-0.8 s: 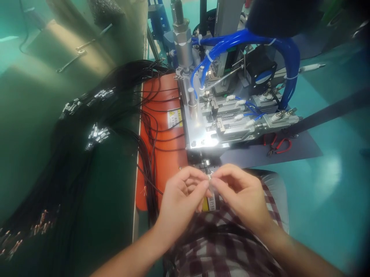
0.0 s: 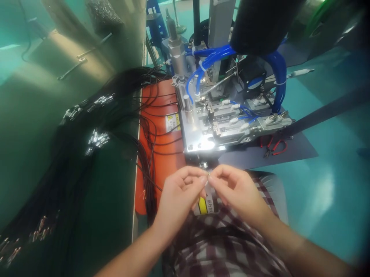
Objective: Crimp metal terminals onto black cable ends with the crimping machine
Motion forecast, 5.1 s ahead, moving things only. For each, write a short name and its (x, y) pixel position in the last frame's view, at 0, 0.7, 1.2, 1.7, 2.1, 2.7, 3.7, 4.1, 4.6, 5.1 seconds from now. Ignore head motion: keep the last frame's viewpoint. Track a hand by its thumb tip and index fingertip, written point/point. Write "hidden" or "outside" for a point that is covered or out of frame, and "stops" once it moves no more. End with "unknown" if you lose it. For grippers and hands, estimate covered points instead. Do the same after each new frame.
black cable with stripped wire end: (208, 176) (205, 179) (204, 179) (204, 179) (204, 178) (205, 179) (207, 183) stops
left hand: (208, 177)/(207, 179) (207, 178)/(202, 181) (204, 179)/(201, 184) (205, 179)/(199, 184) (202, 179)/(200, 184) (203, 180)/(201, 182) (209, 187)/(207, 186) (211, 186)/(207, 187) (210, 185)/(206, 186) (207, 182)/(204, 184)
right hand: (208, 176)/(212, 186) (214, 181)/(207, 183) (205, 178)/(208, 186) (205, 175)/(208, 182) (205, 174)/(208, 184) (212, 179)/(212, 181) (217, 188)/(206, 182) (212, 184)/(205, 180) (215, 188)/(210, 186) (216, 191)/(208, 189)

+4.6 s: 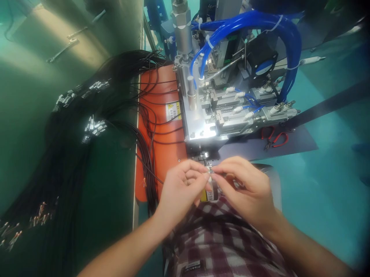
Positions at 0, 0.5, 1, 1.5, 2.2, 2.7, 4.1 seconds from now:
right hand: (217, 176)/(212, 174) (218, 179)/(210, 176) (218, 177)/(210, 172) (218, 177)/(210, 172) (213, 173)/(212, 172) (210, 171)/(214, 183) (216, 169)/(217, 179)

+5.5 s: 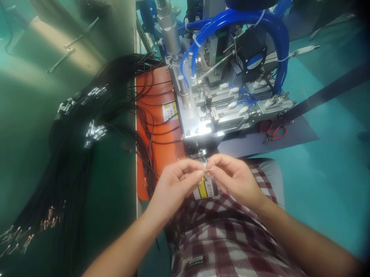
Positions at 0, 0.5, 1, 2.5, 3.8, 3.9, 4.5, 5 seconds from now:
black cable with stripped wire end: (206, 170) (208, 175) (203, 167) (209, 167) (206, 159) (206, 159) (201, 159) (202, 161)
left hand: (205, 171)/(206, 173) (210, 176)/(208, 181) (203, 168)/(202, 174) (209, 168)/(206, 172) (210, 160)/(207, 164) (209, 160)/(206, 167) (199, 156)/(197, 165) (201, 159)/(199, 167)
right hand: (208, 167)/(208, 171) (209, 170)/(210, 175) (209, 165)/(206, 168) (209, 167)/(213, 175) (207, 155)/(210, 163) (206, 155)/(210, 164) (204, 160)/(204, 163) (203, 159)/(207, 168)

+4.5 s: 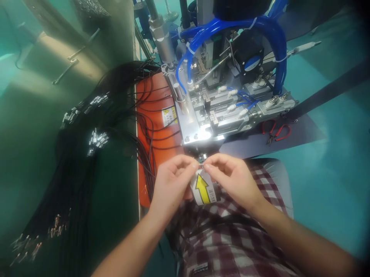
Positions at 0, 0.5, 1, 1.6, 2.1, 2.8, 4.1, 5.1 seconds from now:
black cable with stripped wire end: (201, 165) (202, 167) (202, 169) (204, 169) (202, 166) (203, 167) (206, 169) (203, 157)
left hand: (199, 162)/(198, 171) (201, 165)/(199, 173) (202, 168)/(200, 174) (204, 169)/(202, 175) (204, 168)/(202, 176) (202, 168)/(201, 175) (204, 168)/(202, 176) (197, 160)/(203, 159)
right hand: (205, 166)/(205, 169) (203, 165)/(207, 174) (205, 166)/(208, 174) (206, 167)/(208, 173) (204, 165)/(204, 170) (206, 163)/(208, 172) (209, 165)/(208, 170) (207, 152)/(211, 159)

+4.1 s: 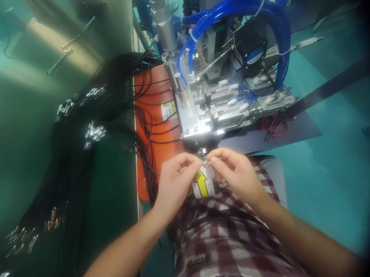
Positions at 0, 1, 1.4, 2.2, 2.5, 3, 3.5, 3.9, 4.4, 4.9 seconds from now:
black cable with stripped wire end: (205, 162) (203, 151) stops
left hand: (203, 162)/(201, 169) (196, 154)/(202, 153) (193, 156)/(202, 151) stops
right hand: (208, 159)/(207, 163) (206, 146)/(210, 154) (204, 145)/(210, 153) (204, 145)/(208, 153) (204, 146)/(208, 153) (205, 146)/(209, 153) (205, 146)/(209, 153) (205, 146)/(210, 153) (206, 146)/(209, 152) (202, 145)/(211, 155)

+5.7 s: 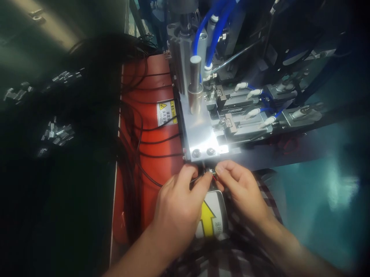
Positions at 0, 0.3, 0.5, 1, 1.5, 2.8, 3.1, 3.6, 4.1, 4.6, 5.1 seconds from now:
right hand: (214, 166)/(219, 179) (218, 165)/(218, 179) (220, 168)/(221, 179) (218, 171)/(219, 177) (217, 170)/(218, 176) (218, 173)/(218, 178) (217, 172)/(219, 179) stops

